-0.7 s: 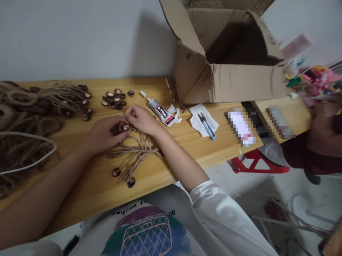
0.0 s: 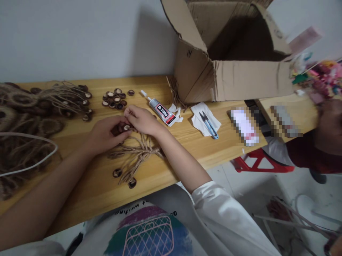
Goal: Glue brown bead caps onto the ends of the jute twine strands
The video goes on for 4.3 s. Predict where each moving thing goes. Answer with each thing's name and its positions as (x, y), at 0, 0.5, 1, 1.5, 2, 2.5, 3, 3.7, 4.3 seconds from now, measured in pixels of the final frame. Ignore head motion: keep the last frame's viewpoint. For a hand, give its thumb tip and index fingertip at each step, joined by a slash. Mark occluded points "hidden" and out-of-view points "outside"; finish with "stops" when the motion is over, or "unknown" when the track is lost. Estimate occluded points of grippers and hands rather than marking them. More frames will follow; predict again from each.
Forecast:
left hand: (130, 131)/(129, 126) (130, 131)/(130, 126) (126, 131)/(129, 127) (127, 131)/(129, 126) (128, 132)/(129, 126) (127, 132)/(129, 127) (128, 132)/(129, 126) (122, 123)/(121, 122) (123, 124)/(123, 128)
right hand: (126, 114)/(126, 119) (127, 113)/(127, 116) (126, 113)/(126, 114) (118, 113)/(126, 116) (122, 118)/(126, 116) (119, 115)/(127, 118) (117, 112)/(129, 121) (122, 119)/(126, 123) (122, 119)/(127, 123)

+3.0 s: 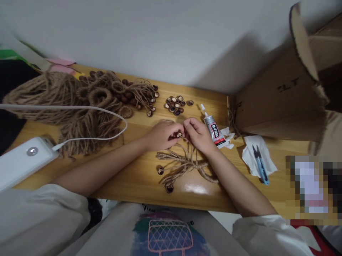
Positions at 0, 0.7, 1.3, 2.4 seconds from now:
left hand: (178, 138)/(182, 134) (182, 131)/(180, 129) (181, 132)/(178, 135) (181, 142)/(177, 136)

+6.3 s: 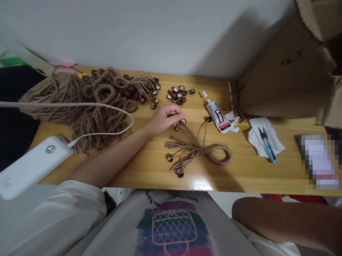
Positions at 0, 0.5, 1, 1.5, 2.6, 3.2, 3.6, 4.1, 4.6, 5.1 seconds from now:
looped jute twine tassel with bead caps: (196, 149) (194, 151) (194, 151) (188, 148) (193, 152) (194, 150) (194, 152) (196, 153) stops
left hand: (185, 117)/(180, 119) (184, 119)/(182, 120) (184, 120)/(182, 122) (184, 120)/(183, 122) (181, 145)/(189, 145) (184, 145)/(188, 148) (182, 147)/(188, 147) (182, 148)/(186, 146) (180, 144)/(182, 146) (190, 170)/(195, 149)

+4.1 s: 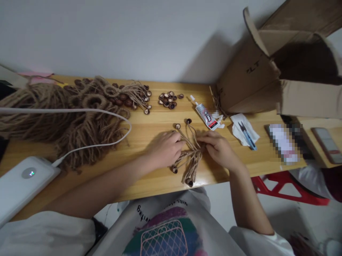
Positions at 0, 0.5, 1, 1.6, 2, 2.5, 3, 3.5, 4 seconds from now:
B-7000 glue tube: (206, 117) (206, 117) (206, 117) (206, 117) (203, 111) (196, 116) (200, 109) (211, 108) (210, 108)
small white glue cap: (192, 98) (192, 98) (192, 98) (192, 98) (192, 98) (176, 112) stops
left hand: (181, 148)/(183, 146) (179, 144)/(180, 146) (192, 167)/(192, 148) (193, 168)/(194, 152) (188, 147)/(189, 136) (177, 119)/(179, 101) (183, 111)/(185, 103) (194, 114)/(193, 104) (186, 111)/(180, 112)
right hand: (208, 144)/(194, 141) (203, 134)/(199, 131) (197, 136)/(194, 137) (190, 128)/(187, 126) (202, 112)/(203, 108) (194, 120)/(190, 109) (199, 112)/(208, 96) (221, 94)/(201, 105) (216, 97)/(208, 105)

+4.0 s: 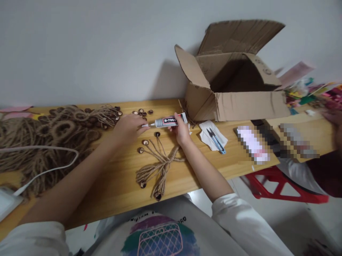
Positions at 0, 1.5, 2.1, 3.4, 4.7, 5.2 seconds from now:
B-7000 glue tube: (169, 122) (179, 115) (175, 116) stops
small white glue cap: (144, 126) hidden (163, 123) stops
left hand: (149, 126)/(146, 128) (163, 124)/(160, 124) (131, 130)/(130, 118) (129, 114)/(132, 114) (132, 114)/(136, 113) (128, 111)/(128, 114)
right hand: (173, 112)/(170, 118) (184, 111)/(182, 115) (180, 111)/(177, 114) (176, 112)/(177, 112) stops

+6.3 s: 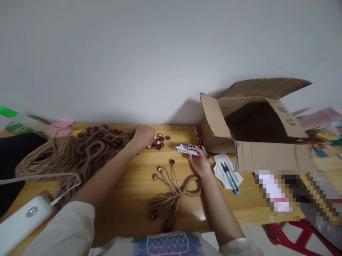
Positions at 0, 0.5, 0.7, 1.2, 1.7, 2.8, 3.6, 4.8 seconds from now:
brown bead cap: hidden hidden hidden hidden hidden (164, 138) (166, 141) (122, 206)
left hand: (152, 137)/(151, 136) (149, 138)/(151, 136) (149, 138)/(153, 136) (145, 135)/(150, 135) (147, 146)/(148, 141) (163, 140)/(163, 139) (168, 144)/(167, 141) (120, 211)/(124, 200)
right hand: (193, 145)/(193, 146) (193, 144)/(193, 146) (193, 144)/(192, 146) (193, 144)/(192, 146) (192, 144)/(192, 146) (192, 145)/(191, 146) (191, 145)/(191, 147) (194, 148)/(193, 155)

